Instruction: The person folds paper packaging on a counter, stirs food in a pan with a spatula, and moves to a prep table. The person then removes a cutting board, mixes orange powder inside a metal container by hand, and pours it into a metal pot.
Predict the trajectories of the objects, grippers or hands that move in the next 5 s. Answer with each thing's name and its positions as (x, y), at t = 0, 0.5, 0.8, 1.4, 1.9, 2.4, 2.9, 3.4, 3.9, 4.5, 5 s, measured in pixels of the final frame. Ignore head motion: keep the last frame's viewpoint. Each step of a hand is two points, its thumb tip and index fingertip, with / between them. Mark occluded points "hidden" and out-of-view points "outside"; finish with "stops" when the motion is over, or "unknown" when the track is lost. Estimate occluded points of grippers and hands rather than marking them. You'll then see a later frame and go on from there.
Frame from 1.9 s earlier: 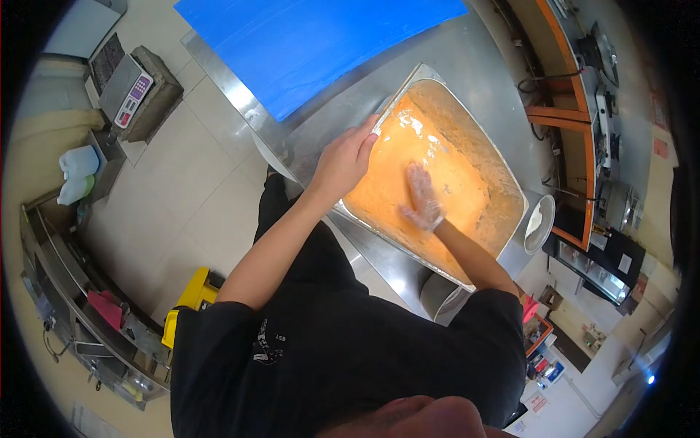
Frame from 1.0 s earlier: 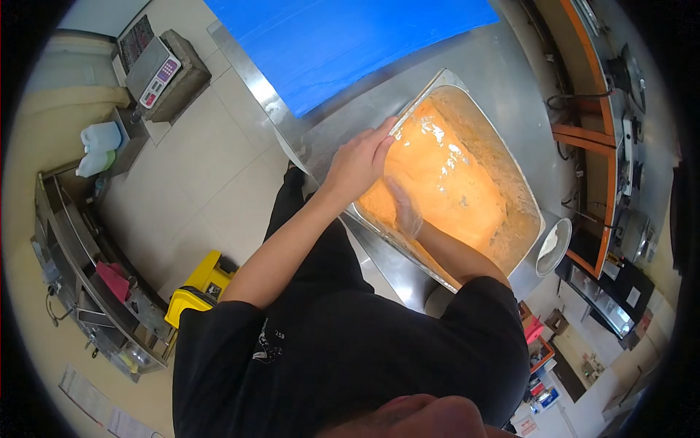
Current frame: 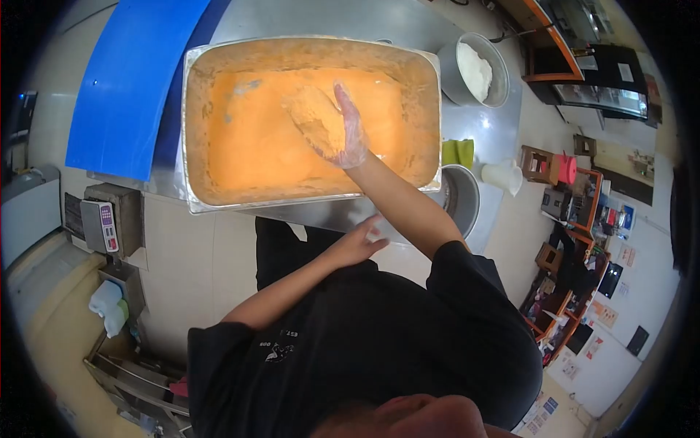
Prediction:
large rectangular metal container: (312, 123) (312, 123) (312, 123) (312, 123) (312, 123) (312, 123) (312, 123) (317, 119) (319, 117) (333, 127) (431, 88)
left hand: (384, 242)/(386, 227) (410, 223)/(402, 199) (363, 218)/(358, 198) (343, 213)/(343, 202) (381, 237)/(384, 228) (371, 239)/(373, 231) (182, 151)/(164, 132) (183, 143)/(179, 123) (183, 145)/(177, 122) (188, 137)/(182, 115) (245, 137)/(261, 137)
right hand: (344, 87)/(305, 91) (397, 95)/(358, 92) (456, 129)/(421, 117) (460, 191)/(448, 184) (450, 201)/(454, 196) (447, 180)/(462, 182) (374, 100)/(378, 85) (352, 105)/(356, 89) (365, 104)/(372, 89) (425, 139)/(440, 134) (606, 160)/(605, 157)

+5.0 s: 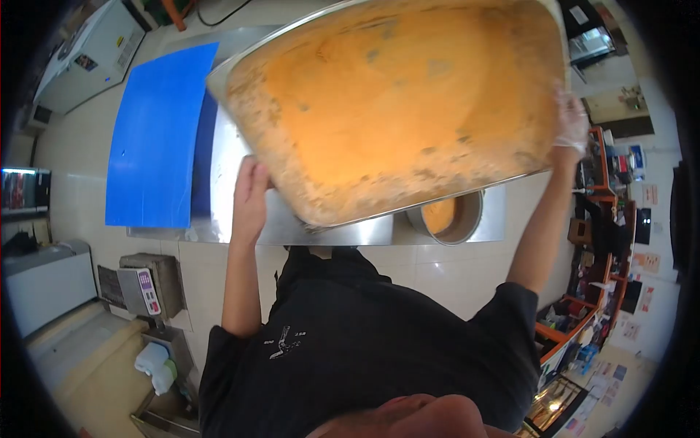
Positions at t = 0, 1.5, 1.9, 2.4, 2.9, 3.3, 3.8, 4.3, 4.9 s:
large rectangular metal container: (399, 104) (522, 127) (524, 126) (528, 127) (517, 136) (523, 132) (524, 126) (525, 123) (523, 120)
left hand: (262, 165)/(273, 164) (511, 176)/(525, 144) (525, 140)/(526, 134) (525, 164)/(533, 162) (506, 168)/(511, 167) (506, 166)/(511, 169) (504, 161)/(508, 165) (499, 150)/(503, 156) (496, 149)/(501, 157)
right hand: (554, 94)/(555, 93) (620, 171)/(626, 165) (630, 181)/(635, 181) (500, 151)/(516, 139) (480, 165)/(492, 154) (464, 161)/(477, 145) (454, 149)/(463, 134) (442, 143)/(446, 127) (459, 152)/(465, 131)

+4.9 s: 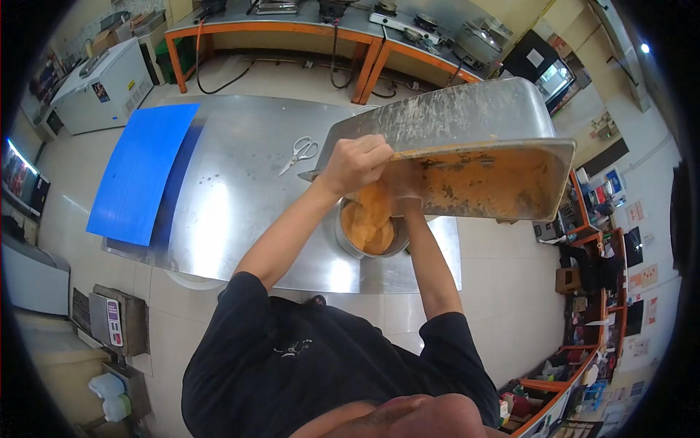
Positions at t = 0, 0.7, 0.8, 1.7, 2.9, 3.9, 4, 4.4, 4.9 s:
large rectangular metal container: (451, 151) (449, 159) (449, 167) (453, 187) (457, 164) (462, 150) (461, 147) (463, 149) (463, 155)
left hand: (379, 154)/(379, 155) (381, 174)/(379, 175) (381, 178)/(379, 180) (388, 190)/(385, 191) (379, 171)/(367, 172) (377, 156)/(370, 157) (376, 158)/(369, 159) (378, 157)/(369, 159) (383, 159)/(375, 159)

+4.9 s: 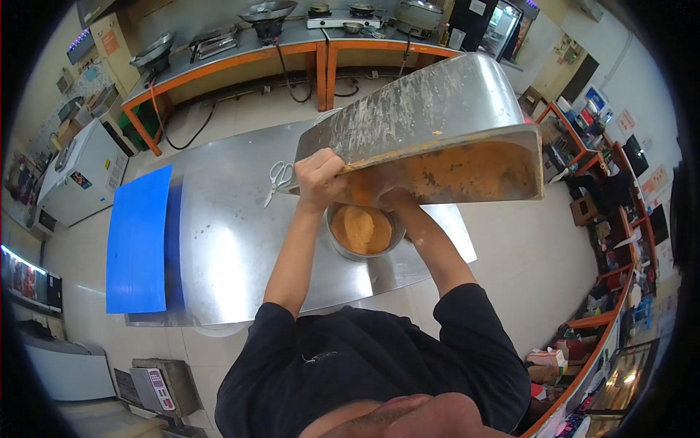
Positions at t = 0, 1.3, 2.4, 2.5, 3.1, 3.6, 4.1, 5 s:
large rectangular metal container: (421, 135) (424, 163) (431, 153) (432, 151) (434, 155) (436, 156) (452, 146) (396, 98)
left hand: (343, 168)/(334, 171) (354, 169)/(345, 172) (350, 162)/(337, 168) (350, 161)/(341, 164) (349, 153)/(340, 157) (355, 150)/(345, 153) (356, 150)/(347, 157) (292, 81)/(279, 101)
right hand: (360, 174)/(362, 152) (366, 191)/(364, 170) (356, 178)/(356, 157) (343, 174)/(341, 153) (368, 206)/(368, 195) (366, 199)/(368, 183) (373, 195)/(375, 174) (368, 171)/(367, 170)

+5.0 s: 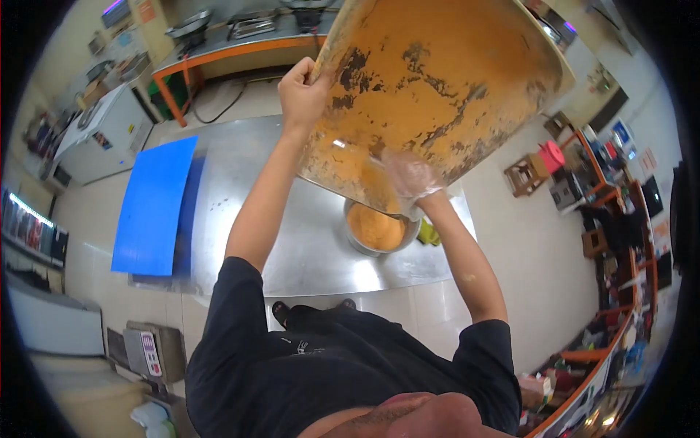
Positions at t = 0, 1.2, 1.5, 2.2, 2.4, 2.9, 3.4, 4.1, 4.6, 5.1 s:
large rectangular metal container: (427, 99) (240, 210) stops
left hand: (330, 67)/(316, 84) (196, 217)/(198, 212) (201, 207)/(194, 200) (397, 243)/(408, 216) (392, 228)/(400, 202) (379, 248)/(374, 227) (376, 240)/(381, 243) (373, 184)/(384, 195) (367, 195)/(366, 182) (140, 318)/(140, 311)
right hand: (390, 164)/(390, 164) (255, 165)/(255, 167) (373, 151)/(378, 150) (404, 174)/(408, 168) (405, 173)/(409, 165) (386, 172)/(399, 169) (393, 199)/(414, 192) (342, 225)/(349, 213) (345, 258)/(342, 257) (298, 186)/(298, 183)

